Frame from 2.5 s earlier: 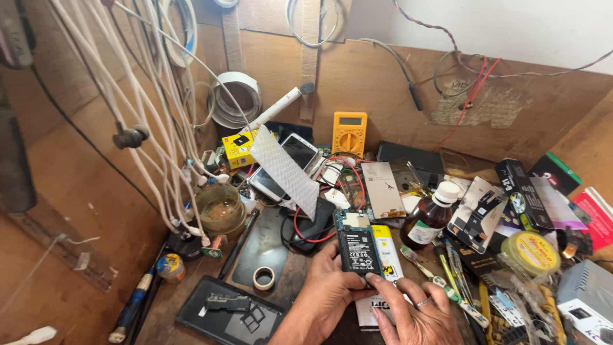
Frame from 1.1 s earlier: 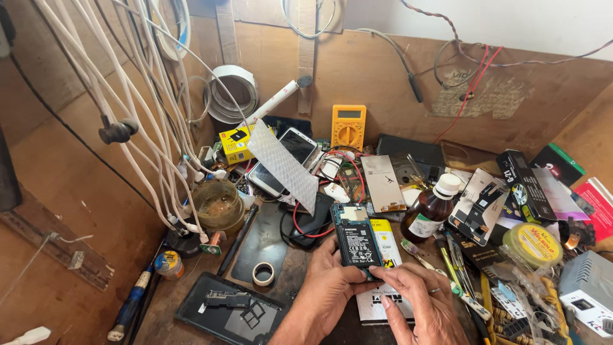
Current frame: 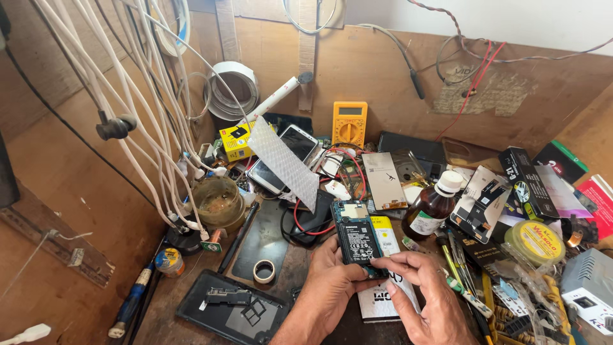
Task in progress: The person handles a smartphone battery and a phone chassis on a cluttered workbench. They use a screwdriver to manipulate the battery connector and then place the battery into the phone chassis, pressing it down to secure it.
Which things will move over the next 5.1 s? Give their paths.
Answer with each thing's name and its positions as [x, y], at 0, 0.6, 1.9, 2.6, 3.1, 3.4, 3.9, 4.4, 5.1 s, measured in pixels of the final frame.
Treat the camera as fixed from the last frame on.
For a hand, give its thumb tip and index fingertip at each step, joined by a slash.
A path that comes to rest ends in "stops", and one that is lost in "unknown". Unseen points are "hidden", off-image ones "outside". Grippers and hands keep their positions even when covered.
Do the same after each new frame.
opened smartphone with Samsung battery: [357, 240] [358, 240] [358, 240] [357, 241] [362, 236] [366, 226] [354, 242] [343, 246] [356, 244]
left hand: [365, 275]/[363, 233] [367, 269]/[365, 234] [367, 271]/[367, 235] [364, 274]/[363, 234] [363, 261]/[363, 225] [365, 243]/[366, 220] [327, 222]/[344, 209] [295, 225]/[335, 210] [359, 223]/[373, 218]
right hand: [392, 287]/[398, 257] [387, 300]/[386, 265] [382, 304]/[387, 267] [375, 311]/[382, 266] [405, 271]/[407, 262] [385, 268]/[382, 262] [398, 267]/[402, 240] [375, 288]/[394, 253] [400, 270]/[388, 270]

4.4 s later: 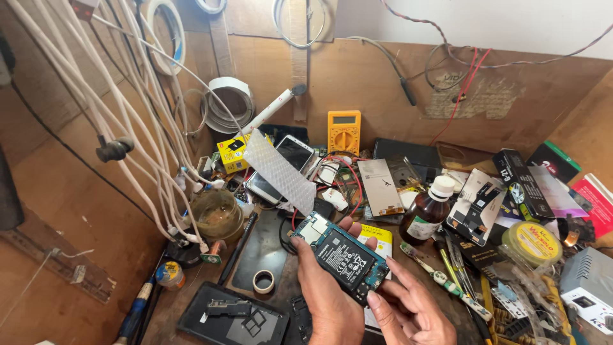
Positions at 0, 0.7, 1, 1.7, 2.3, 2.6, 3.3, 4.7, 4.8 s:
opened smartphone with Samsung battery: [340, 256] [354, 252] [362, 246] [360, 252] stops
left hand: [291, 236]/[331, 220] [354, 232]/[368, 226] [374, 283]/[364, 239] [366, 289]/[356, 246] [367, 294]/[365, 248] stops
right hand: [373, 296]/[392, 261] [399, 278]/[387, 277] [395, 278]/[386, 275] [391, 293]/[386, 274] [387, 305]/[382, 284] [387, 307]/[381, 282] stops

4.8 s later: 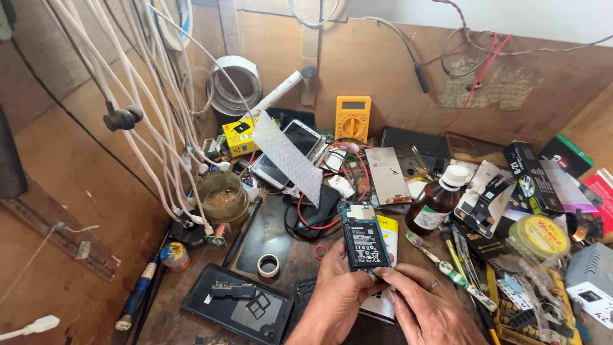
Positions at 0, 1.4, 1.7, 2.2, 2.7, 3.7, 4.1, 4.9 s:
right hand: [393, 297]/[386, 270] [380, 265]/[382, 264] [381, 267]/[383, 268] [380, 268]/[382, 268] [377, 269]/[381, 267] [379, 269]/[382, 268] [390, 284]/[390, 265] [395, 287]/[389, 266]

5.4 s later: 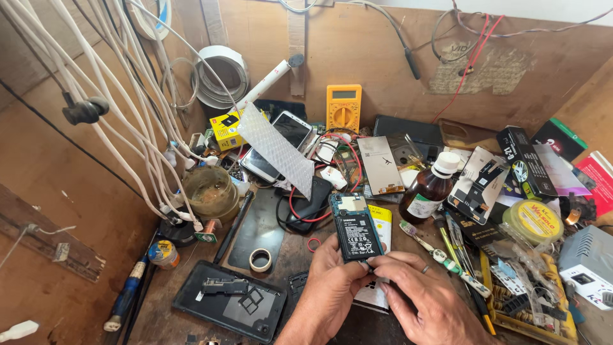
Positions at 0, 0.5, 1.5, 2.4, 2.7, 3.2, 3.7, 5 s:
left hand: [367, 265]/[366, 236] [367, 266]/[367, 237] [365, 268]/[366, 234] [372, 260]/[367, 235] [371, 261]/[368, 238] [373, 260]/[370, 238] [370, 264]/[372, 235] [353, 236]/[365, 218]
right hand: [386, 289]/[380, 270] [383, 294]/[379, 274] [386, 294]/[382, 274] [389, 294]/[384, 268] [389, 295]/[385, 271] [391, 298]/[384, 268] [392, 300]/[389, 275] [367, 258]/[390, 224]

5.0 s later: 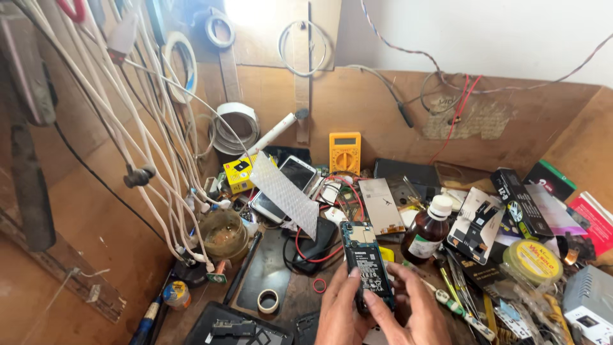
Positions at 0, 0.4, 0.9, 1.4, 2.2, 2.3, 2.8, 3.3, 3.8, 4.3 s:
left hand: [354, 271]/[366, 254] [339, 263]/[365, 254] [335, 231]/[356, 236] [350, 231]/[358, 233] [347, 230]/[354, 224] [350, 228]/[356, 224] [354, 232]/[357, 223] [360, 234]/[358, 225] [357, 235]/[362, 226] [359, 236]/[366, 228]
right hand: [369, 293]/[389, 260] [364, 286]/[375, 257] [384, 284]/[384, 259] [394, 286]/[384, 270] [392, 282]/[379, 270] [389, 283]/[374, 271] [388, 287]/[376, 276] [380, 278]/[382, 276] [376, 282]/[377, 273] [382, 257]/[375, 255]

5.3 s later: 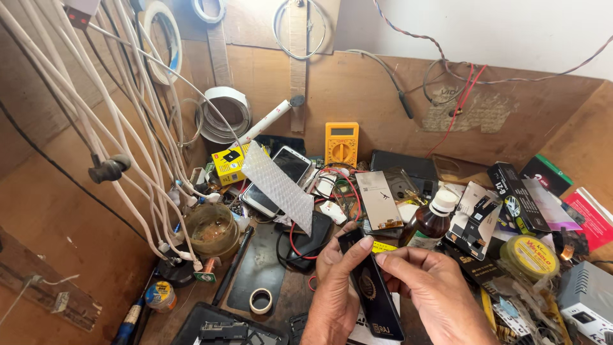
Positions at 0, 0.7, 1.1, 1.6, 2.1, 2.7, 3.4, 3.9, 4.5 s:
left hand: [366, 242]/[359, 222] [367, 242]/[360, 222] [366, 242]/[359, 222] [366, 244]/[364, 229] [366, 245]/[368, 232] [367, 245]/[368, 230] stops
right hand: [385, 260]/[380, 266] [388, 260]/[381, 263] [386, 261]/[379, 263] [387, 262]/[382, 265] [385, 262]/[382, 266] [386, 262]/[382, 264] [387, 263]/[382, 264] [386, 263]/[384, 267] [477, 279]/[468, 271]

